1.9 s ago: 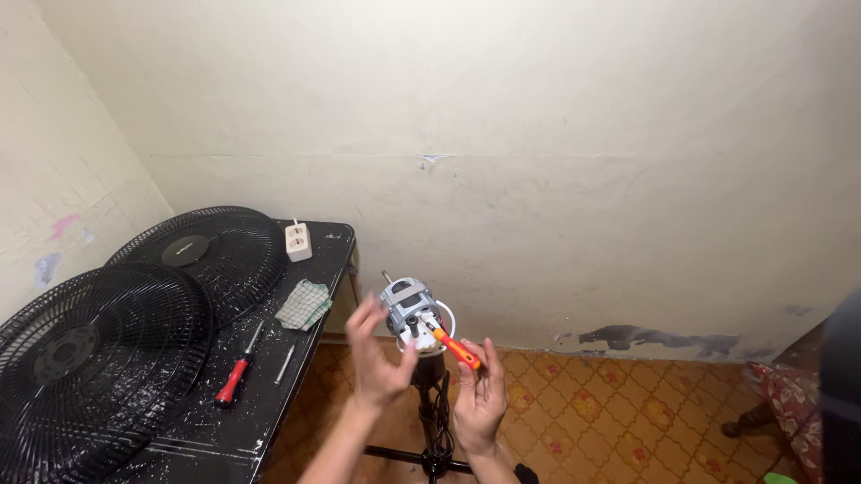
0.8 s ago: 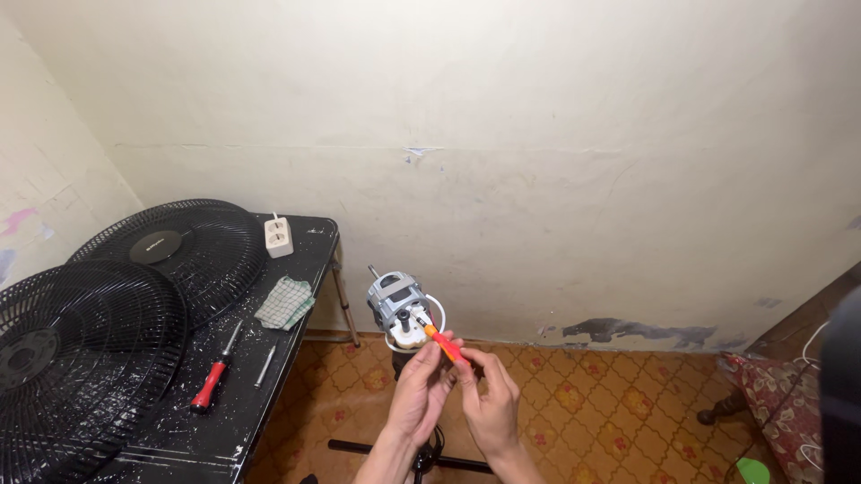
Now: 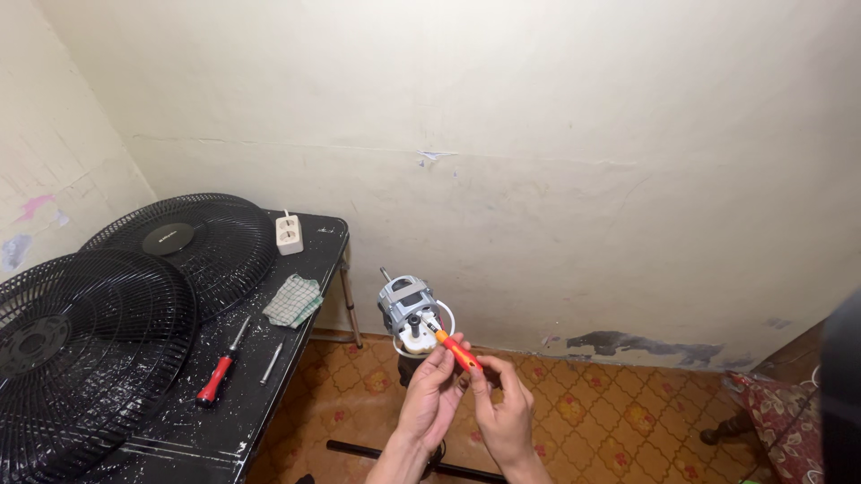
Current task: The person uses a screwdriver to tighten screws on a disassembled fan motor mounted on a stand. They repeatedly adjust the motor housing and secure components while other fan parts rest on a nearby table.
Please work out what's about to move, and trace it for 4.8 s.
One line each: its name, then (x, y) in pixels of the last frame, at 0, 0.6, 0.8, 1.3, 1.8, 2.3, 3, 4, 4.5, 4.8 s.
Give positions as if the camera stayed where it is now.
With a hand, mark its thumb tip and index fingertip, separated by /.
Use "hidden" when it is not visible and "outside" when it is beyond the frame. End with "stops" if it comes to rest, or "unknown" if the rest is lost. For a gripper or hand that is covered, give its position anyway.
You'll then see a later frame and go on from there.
red and orange screwdriver: (452, 346) (450, 348) (455, 351) (457, 350) (454, 346) (451, 349) (455, 345) (449, 349) (448, 350) (467, 359)
left hand: (446, 352)/(459, 334) (448, 352)/(458, 349) (449, 353)/(462, 342) (399, 345)/(394, 339) (407, 325)/(431, 317) (412, 329)/(430, 313) (411, 332)/(434, 291) (404, 334)/(431, 307) (406, 334)/(429, 309) (400, 325)/(378, 279)
right hand: (473, 372)/(480, 360) (467, 389)/(475, 368) (480, 376)/(481, 359) (464, 374)/(468, 354) (467, 361)/(471, 341) (464, 360)/(459, 343) (451, 350)/(458, 347) (440, 350)/(450, 347) (443, 354)/(450, 346) (459, 362)/(468, 346)

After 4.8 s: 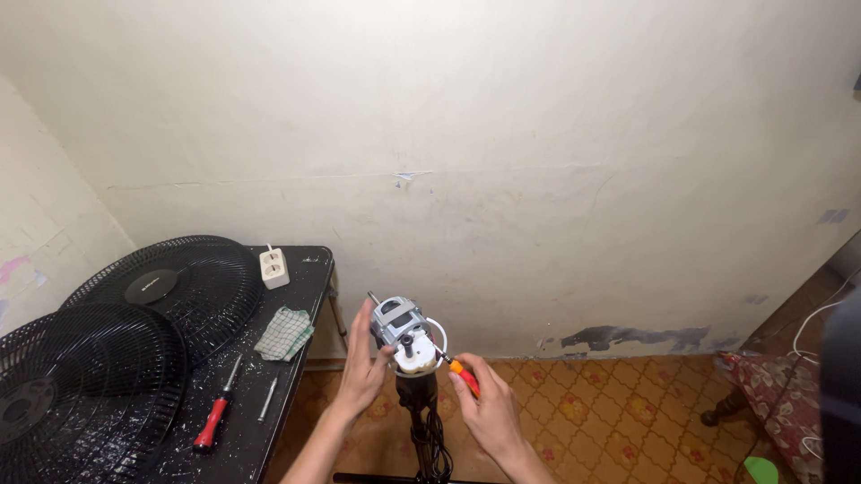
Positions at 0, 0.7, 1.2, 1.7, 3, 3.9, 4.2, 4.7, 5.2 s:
red and orange screwdriver: (461, 371) (495, 386) (479, 388) (467, 376) (471, 340) stops
left hand: (393, 345)/(367, 301) (444, 390)/(428, 374) (434, 363)/(396, 355) (435, 384)/(396, 363) (429, 343)/(423, 322) stops
right hand: (454, 375)/(461, 358) (493, 394)/(492, 375) (481, 397)/(479, 381) (471, 382)/(468, 371) (471, 347)/(469, 334) (469, 345)/(466, 333) (468, 339)/(467, 331) (464, 346)/(468, 330) (471, 339)/(460, 335)

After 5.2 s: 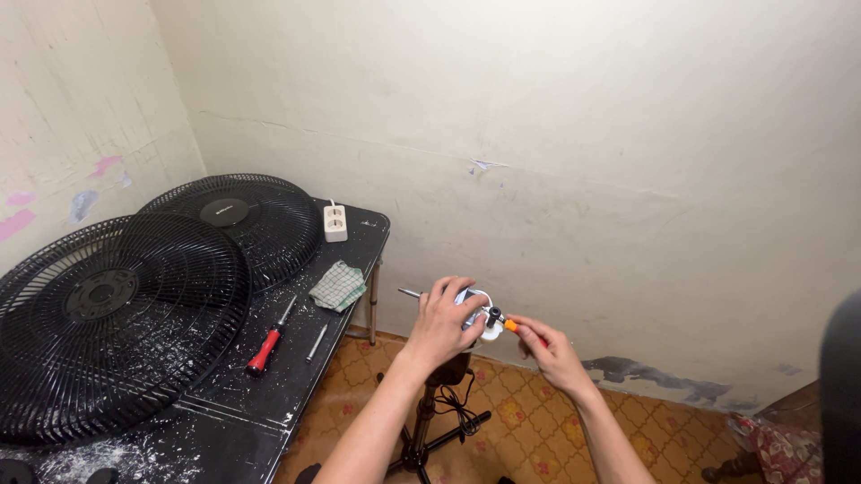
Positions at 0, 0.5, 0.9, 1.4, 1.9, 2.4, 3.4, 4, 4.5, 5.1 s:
red and orange screwdriver: (521, 331) (513, 365) (506, 357) (504, 359) (504, 360) (501, 360) (501, 355) (502, 357) (495, 344) (495, 341)
fan motor on black stand: (464, 305) (463, 306) (464, 309) (463, 309) (463, 309) (460, 309) (461, 309) (458, 311) (445, 296) (445, 296)
left hand: (483, 322)/(485, 303) (472, 340)/(476, 296) (477, 347)/(476, 299) (478, 351)/(476, 300) (478, 352)/(474, 300) (476, 352)/(473, 300) (475, 351)/(473, 300) (476, 355)/(469, 302) (484, 344)/(484, 352) (487, 336)/(489, 332)
right hand: (522, 329)/(509, 323) (512, 367)/(503, 356) (506, 358)/(497, 351) (504, 357)/(494, 353) (503, 358)/(491, 350) (504, 359)/(488, 353) (499, 354)/(488, 350) (504, 359)/(509, 348) (505, 355)/(513, 333) (522, 338)/(512, 358)

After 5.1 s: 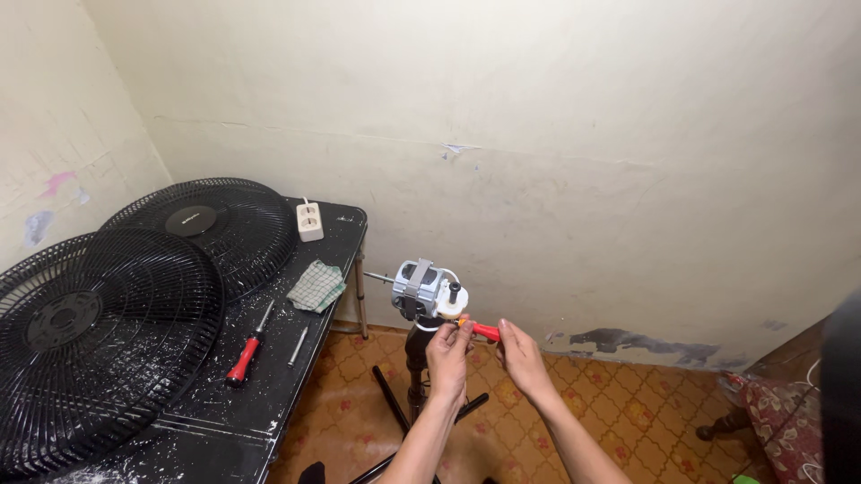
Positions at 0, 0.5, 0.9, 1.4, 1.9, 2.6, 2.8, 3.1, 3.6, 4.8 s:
right hand: (504, 322)/(496, 343) (490, 341)/(492, 327) (502, 333)/(494, 329) (504, 327)/(491, 330) (496, 339)/(494, 325) (501, 332)/(492, 321) (495, 337)/(490, 322) (498, 323)/(487, 330) (494, 340)/(488, 323) (496, 324)/(489, 335)

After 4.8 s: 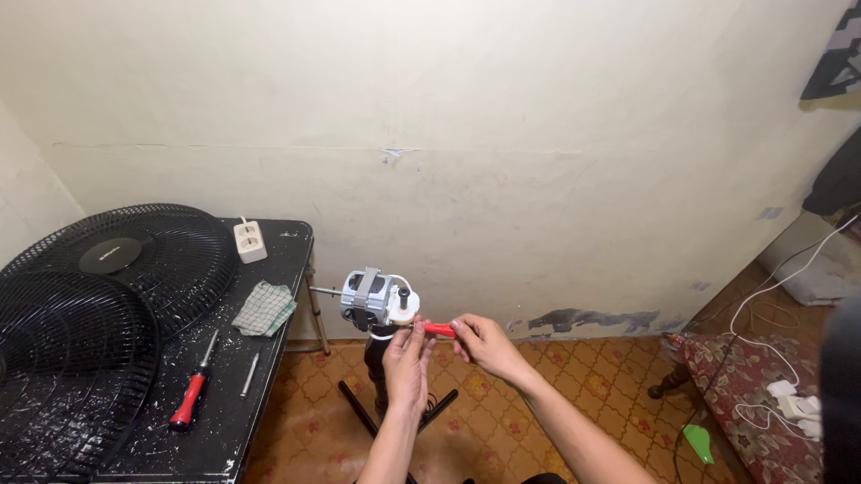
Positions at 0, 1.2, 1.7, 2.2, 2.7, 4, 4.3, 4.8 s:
left hand: (414, 326)/(420, 325) (387, 330)/(390, 328) (384, 332)/(389, 325) (383, 336)/(391, 327) (378, 340)/(390, 328) (382, 339)/(395, 328) (390, 333)/(397, 327) (400, 332)/(406, 326)
right hand: (454, 323)/(448, 335) (435, 343)/(436, 329) (425, 340)/(426, 329) (425, 342)/(426, 328) (422, 344)/(423, 331) (424, 345)/(423, 328) stops

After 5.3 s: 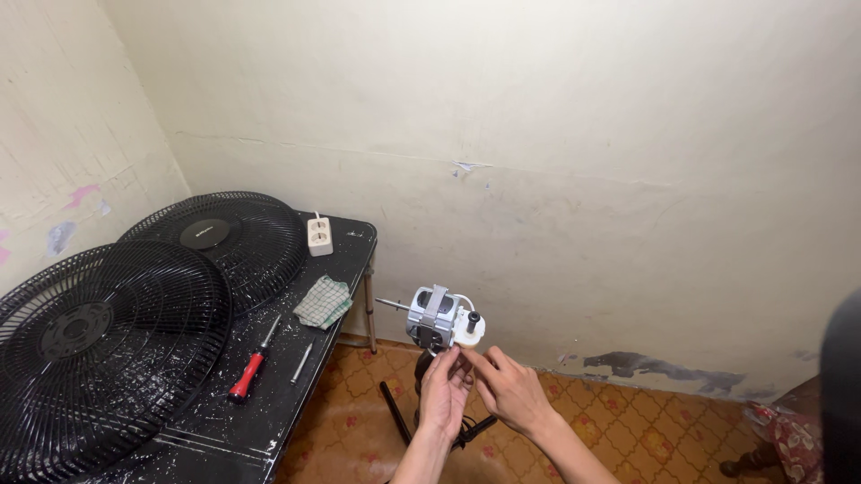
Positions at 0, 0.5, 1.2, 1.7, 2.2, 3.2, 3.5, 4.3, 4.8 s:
red and orange screwdriver: (471, 360) (474, 362) (487, 380) (487, 384) (497, 391) (422, 427) (400, 394) (299, 439) (212, 471)
small silver screw: hidden hidden hidden hidden hidden (391, 418) (374, 421) (243, 439) outside
left hand: (452, 351)/(456, 349) (453, 353)/(456, 356) (446, 356)/(457, 350) (448, 366)/(450, 359) (439, 379)/(453, 378) (359, 389)/(417, 364) (321, 389)/(374, 354) (146, 447)/(230, 370) outside/(170, 411)
right hand: (479, 379)/(467, 349) (479, 373)/(481, 359) (478, 384)/(469, 334) (478, 389)/(471, 335) (475, 393)/(472, 367) (405, 441)/(405, 423) (390, 398)/(384, 376) (280, 445)/(276, 419) outside/(181, 470)

